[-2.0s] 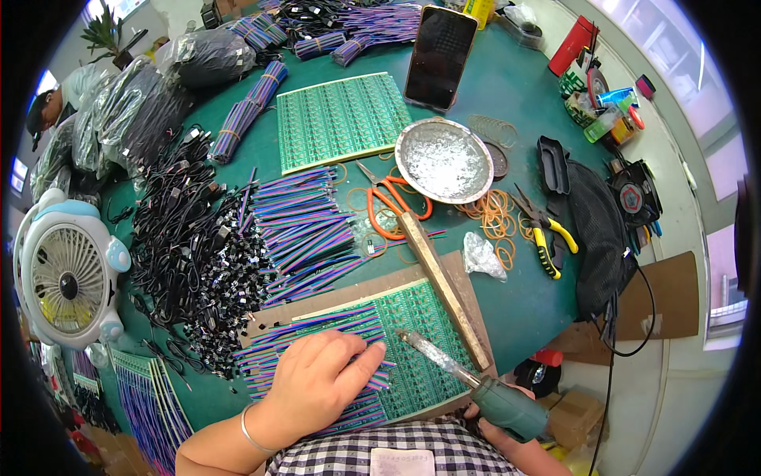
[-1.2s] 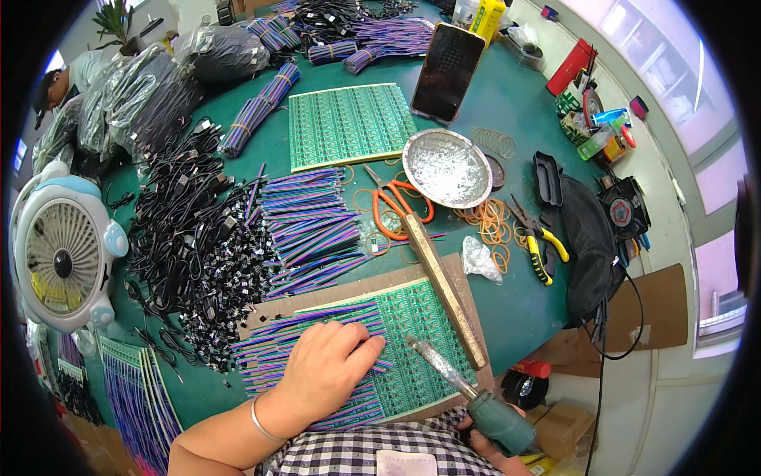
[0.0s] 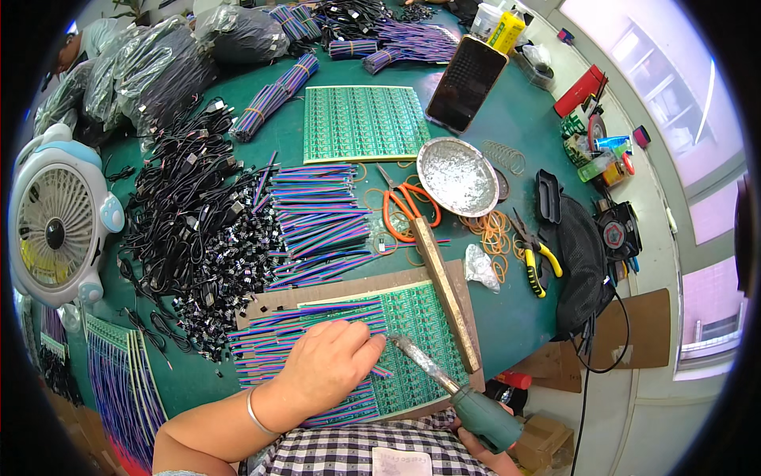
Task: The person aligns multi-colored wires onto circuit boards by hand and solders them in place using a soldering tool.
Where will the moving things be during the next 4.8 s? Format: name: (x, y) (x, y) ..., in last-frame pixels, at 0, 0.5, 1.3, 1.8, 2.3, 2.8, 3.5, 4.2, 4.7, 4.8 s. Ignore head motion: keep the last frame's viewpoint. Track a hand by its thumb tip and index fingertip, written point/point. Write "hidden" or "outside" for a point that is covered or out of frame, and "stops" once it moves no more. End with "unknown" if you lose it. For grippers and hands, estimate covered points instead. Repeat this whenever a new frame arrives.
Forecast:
left hand: (366, 358)/(378, 344) (367, 358)/(378, 343) (366, 358)/(378, 344) (364, 376)/(380, 352) (367, 367)/(378, 354) stops
right hand: (458, 429)/(465, 404) (458, 427)/(464, 404) (455, 428)/(462, 414) (461, 424)/(459, 415) (464, 433)/(465, 416) (459, 436)/(460, 421) (453, 433)/(458, 414) (451, 434)/(456, 416) (453, 436)/(456, 426) (453, 434)/(455, 424)

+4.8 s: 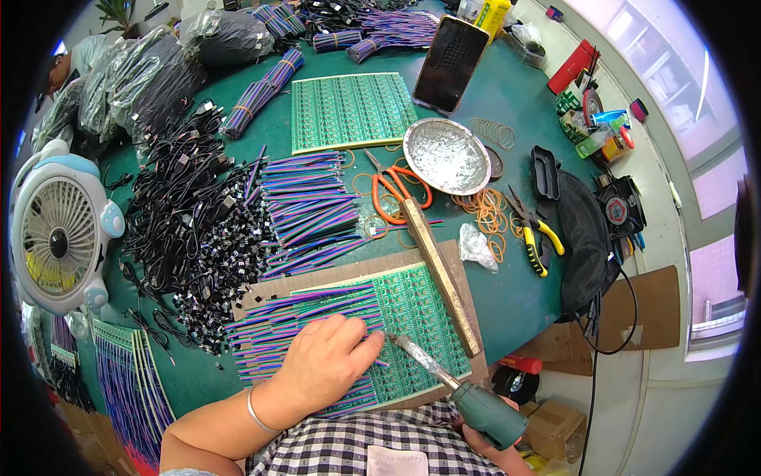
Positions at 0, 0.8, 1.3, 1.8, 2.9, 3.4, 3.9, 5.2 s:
small bunch of multi-colored wires: (378, 362) (380, 361) (356, 357) (371, 378) (371, 380) (371, 378) (371, 375) hidden
left hand: (363, 354)/(376, 340) (366, 354)/(372, 341) (341, 351)/(352, 338) (365, 363)/(377, 348) stops

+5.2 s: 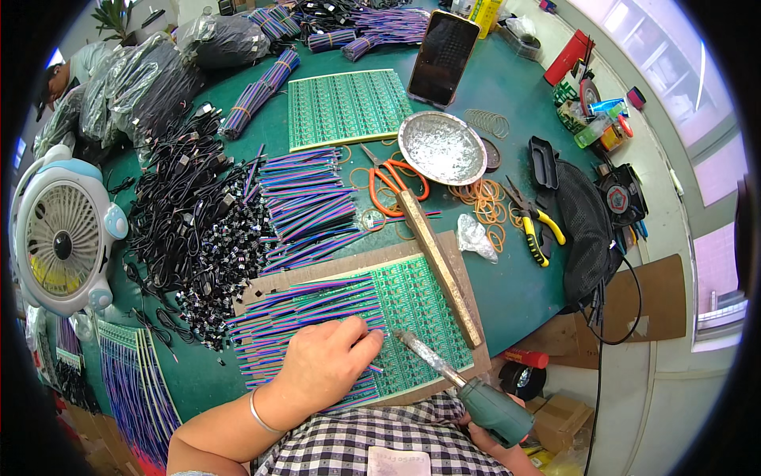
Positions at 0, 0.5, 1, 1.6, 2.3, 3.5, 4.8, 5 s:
small bunch of multi-colored wires: hidden (372, 369) (373, 370) (327, 359) (361, 338) hidden hidden hidden

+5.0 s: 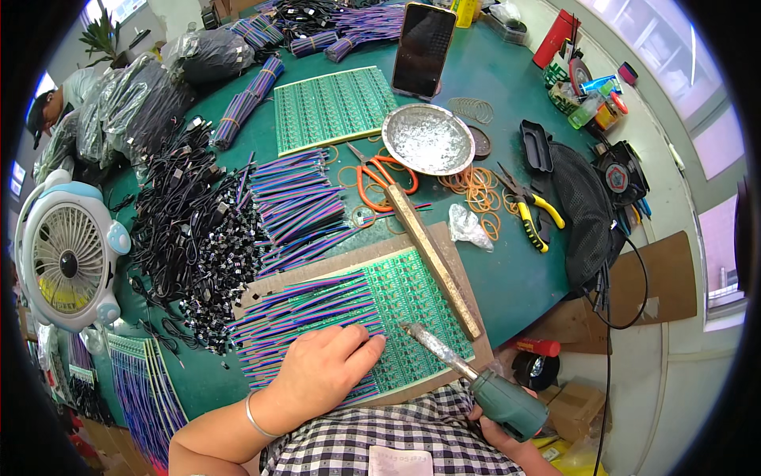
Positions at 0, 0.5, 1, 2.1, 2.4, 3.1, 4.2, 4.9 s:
green soldering gun: (492, 390) (483, 396) (483, 396) (479, 397) (481, 399) (499, 386) (542, 272) (543, 270)
bunch of multi-colored wires: hidden hidden hidden hidden hidden hidden (303, 185) (243, 263)
left hand: (363, 359)/(377, 343) (362, 361)/(376, 345) (364, 361)/(375, 345) (364, 363)/(376, 346) (364, 362)/(378, 345) (363, 361)/(377, 345) (301, 188)/(309, 171) (259, 249)/(260, 238)
right hand: (472, 414)/(477, 409) (469, 418)/(472, 410) (469, 418)/(471, 407) (469, 416)/(472, 407) (472, 419)/(471, 412) (475, 412)/(480, 391) (535, 297)/(527, 273) (537, 297)/(529, 271)

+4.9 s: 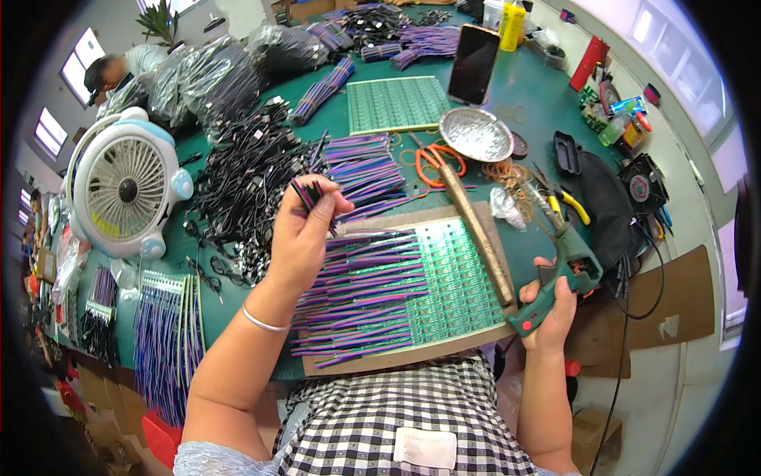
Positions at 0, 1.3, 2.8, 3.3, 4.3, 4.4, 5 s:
green soldering gun: (568, 252) (561, 246) (523, 385) (515, 378) (511, 382) stops
bunch of multi-colored wires: (314, 202) (316, 281) (413, 336) stops
left hand: (330, 194)/(333, 183) (334, 278)/(334, 271) (403, 324)/(418, 311) stops
right hand: (563, 275)/(556, 255) (557, 267)/(546, 250) (509, 407)/(509, 385) (501, 390)/(505, 381) (496, 395)/(496, 394) stops

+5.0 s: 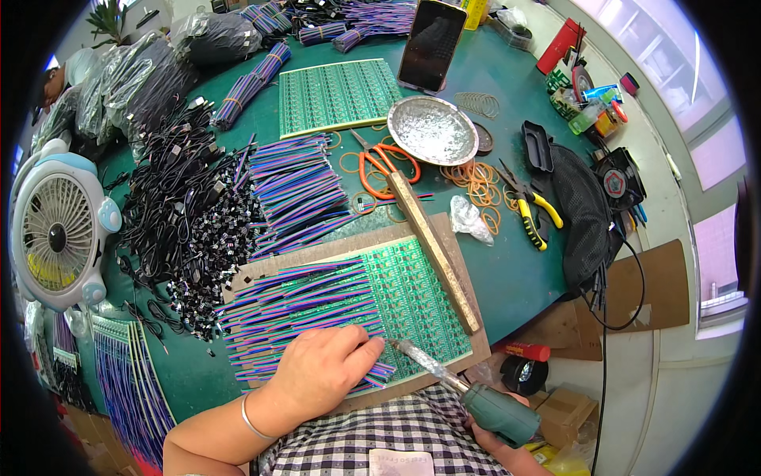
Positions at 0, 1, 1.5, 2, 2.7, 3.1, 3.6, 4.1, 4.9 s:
green soldering gun: (483, 402) (482, 405) (489, 404) (497, 390) (500, 384) (498, 382) (502, 398) (492, 405) (484, 405)
bunch of multi-colored wires: (376, 374) (375, 375) (373, 372) (370, 370) (360, 381) (360, 375) (362, 366) (374, 385) hidden
right hand: (470, 416)/(472, 414) (469, 420)/(471, 415) (470, 413)/(477, 403) (481, 416)/(478, 389) (488, 409)/(489, 382) (486, 409)/(489, 381) (489, 423)/(485, 399) (484, 424)/(483, 403) (472, 425)/(475, 416)

